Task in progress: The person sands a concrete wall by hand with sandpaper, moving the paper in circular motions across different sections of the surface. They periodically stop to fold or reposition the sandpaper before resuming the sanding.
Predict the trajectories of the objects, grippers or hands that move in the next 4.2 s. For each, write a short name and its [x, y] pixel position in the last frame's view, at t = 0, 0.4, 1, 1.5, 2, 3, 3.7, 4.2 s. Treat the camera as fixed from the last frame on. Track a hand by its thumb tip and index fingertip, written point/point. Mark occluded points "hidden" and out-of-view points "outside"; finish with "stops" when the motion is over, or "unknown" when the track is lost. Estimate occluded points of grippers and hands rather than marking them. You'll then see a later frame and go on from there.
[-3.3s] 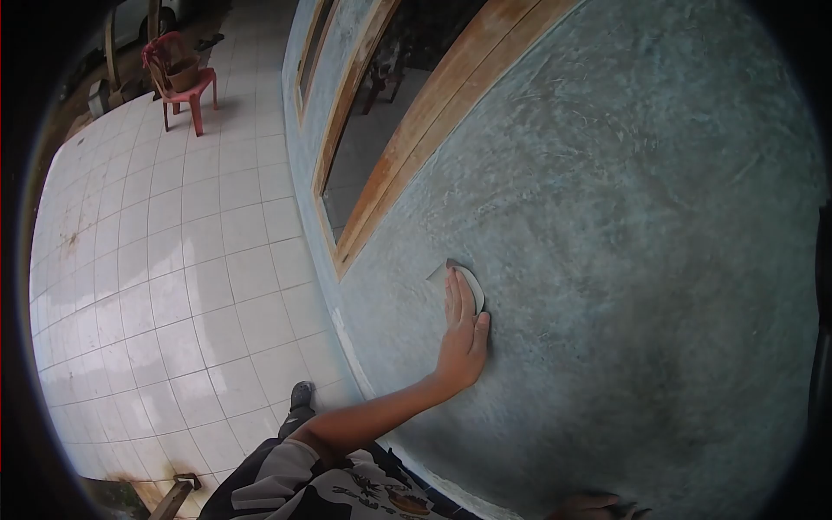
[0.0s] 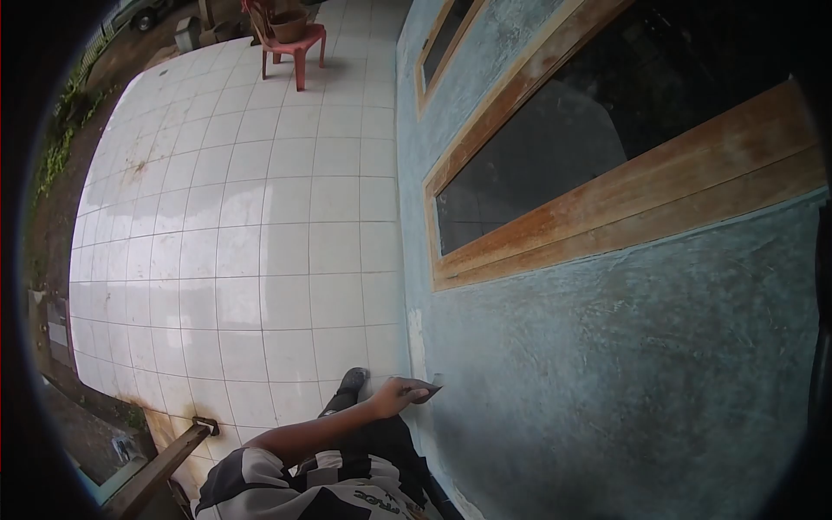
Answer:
folded sandpaper sheet: hidden [393, 364] [349, 89] [276, 40] outside outside outside outside

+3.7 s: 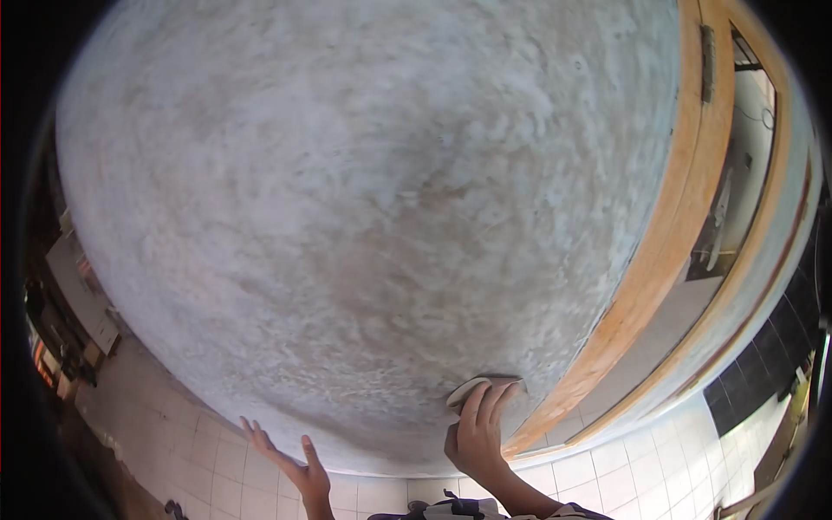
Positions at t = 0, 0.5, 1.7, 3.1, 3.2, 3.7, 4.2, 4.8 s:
folded sandpaper sheet: [478, 390] [500, 389] [513, 355] [511, 374] [505, 378] [477, 390] [521, 365] [520, 378]
left hand: [302, 439]/[253, 424] [271, 385]/[222, 366] [328, 421]/[284, 382] [317, 409]/[249, 368] [318, 406]/[248, 366] [332, 420]/[290, 377] [313, 407]/[241, 369] [410, 425]/[309, 398]
right hand: [456, 425]/[475, 387] [450, 398]/[523, 373] [453, 368]/[537, 349] [455, 377]/[531, 360] [444, 386]/[521, 368] [427, 395]/[493, 375] [460, 388]/[524, 351] [484, 409]/[508, 366]

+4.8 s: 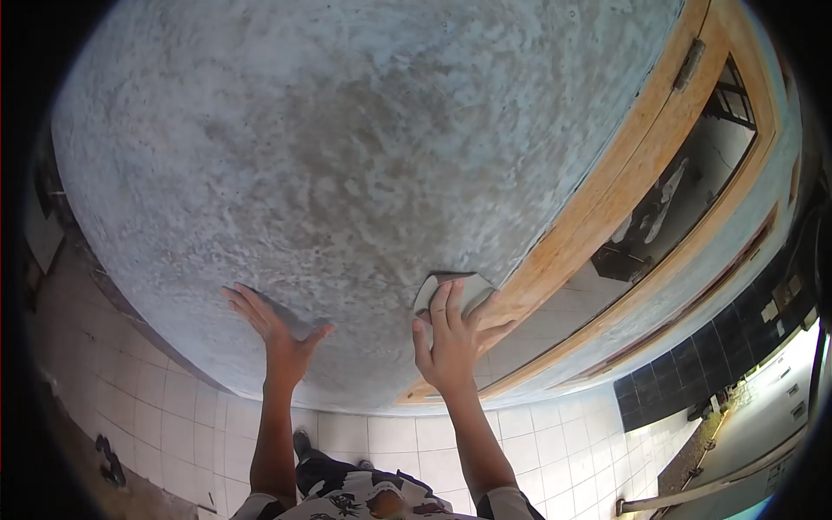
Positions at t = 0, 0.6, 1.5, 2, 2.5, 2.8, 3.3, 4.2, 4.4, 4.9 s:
folded sandpaper sheet: [452, 295] [446, 278] [411, 418] [332, 320] [311, 295] [311, 286] [337, 312] [301, 286] [297, 288] [316, 295]
left hand: [336, 330]/[239, 287] [355, 341]/[282, 306] [402, 434]/[416, 400] [344, 349]/[332, 299] [349, 311]/[304, 278] [349, 296]/[295, 273] [367, 315]/[315, 297] [346, 285]/[290, 272] [337, 288]/[284, 278] [355, 291]/[300, 283]
right hand: [413, 321]/[442, 281] [426, 307]/[450, 268] [429, 402]/[436, 391] [455, 381]/[456, 366] [472, 364]/[498, 345] [483, 339]/[518, 313] [474, 330]/[500, 313] [475, 329]/[495, 316] [473, 331]/[493, 318] [470, 333]/[489, 320]

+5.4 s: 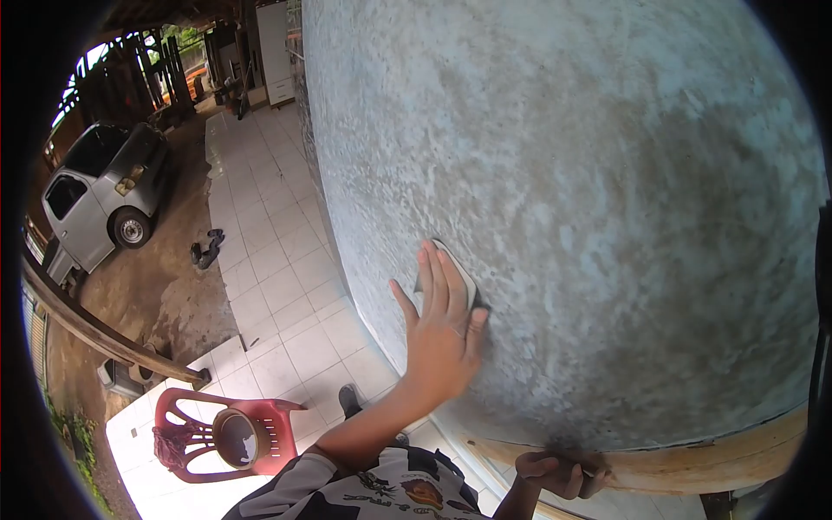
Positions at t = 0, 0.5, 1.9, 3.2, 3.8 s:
folded sandpaper sheet: [449, 277] [448, 287] [464, 324] [472, 334] [423, 365]
left hand: [485, 305]/[441, 253] [474, 327]/[454, 275] [477, 361]/[468, 300] [488, 370]/[481, 312] [426, 365]/[431, 354]

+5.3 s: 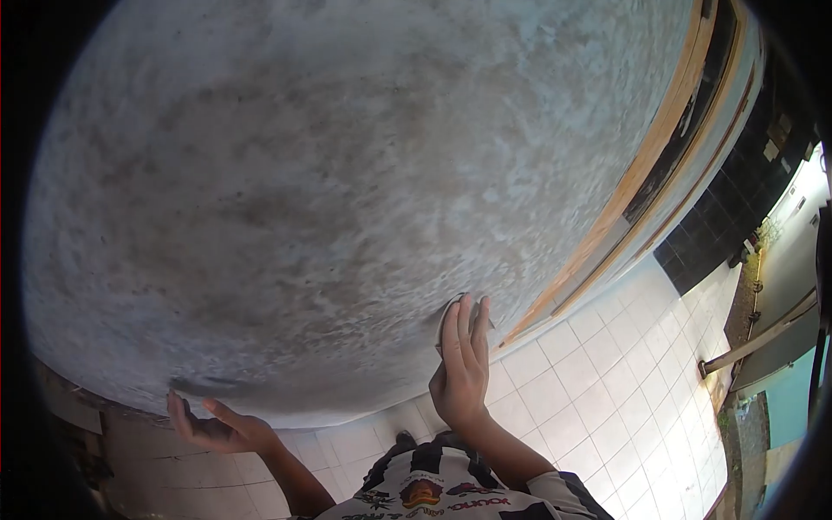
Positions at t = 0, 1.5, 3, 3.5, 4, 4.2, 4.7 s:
folded sandpaper sheet: [464, 322] [466, 310] [466, 343] [462, 320] [452, 321] [459, 317] [466, 310]
right hand: [459, 352]/[458, 304] [457, 343]/[464, 292] [465, 361]/[492, 323] [460, 346]/[466, 297] [446, 351]/[454, 297] stops

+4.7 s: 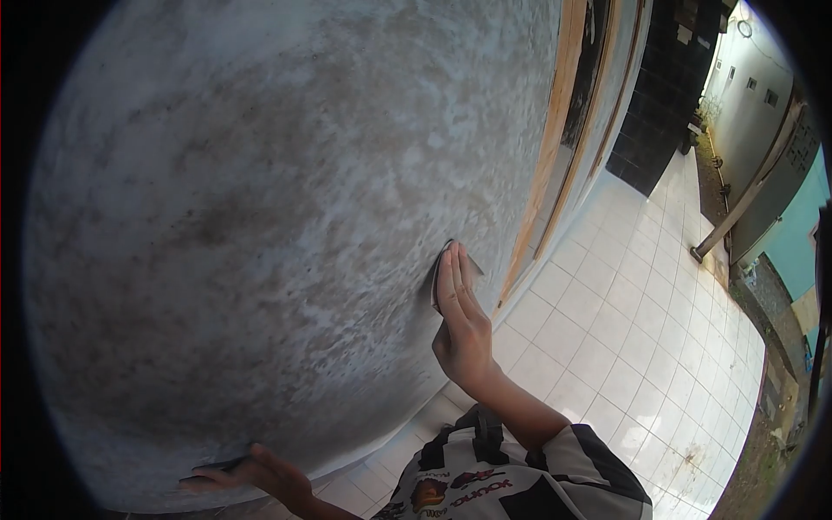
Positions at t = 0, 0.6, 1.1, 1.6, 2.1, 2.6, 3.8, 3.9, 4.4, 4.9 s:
folded sandpaper sheet: [454, 273] [466, 274] [466, 269] [468, 262] [457, 281] [447, 283] [456, 279] [465, 264] [488, 253] [493, 231]
right hand: [454, 322]/[443, 259] [462, 292]/[441, 263] [462, 292]/[439, 263] [468, 301]/[444, 256] [464, 311]/[442, 258] [448, 327]/[437, 264] [451, 318]/[442, 257] [454, 311]/[449, 250] [486, 295]/[485, 229] [480, 268]/[486, 205]

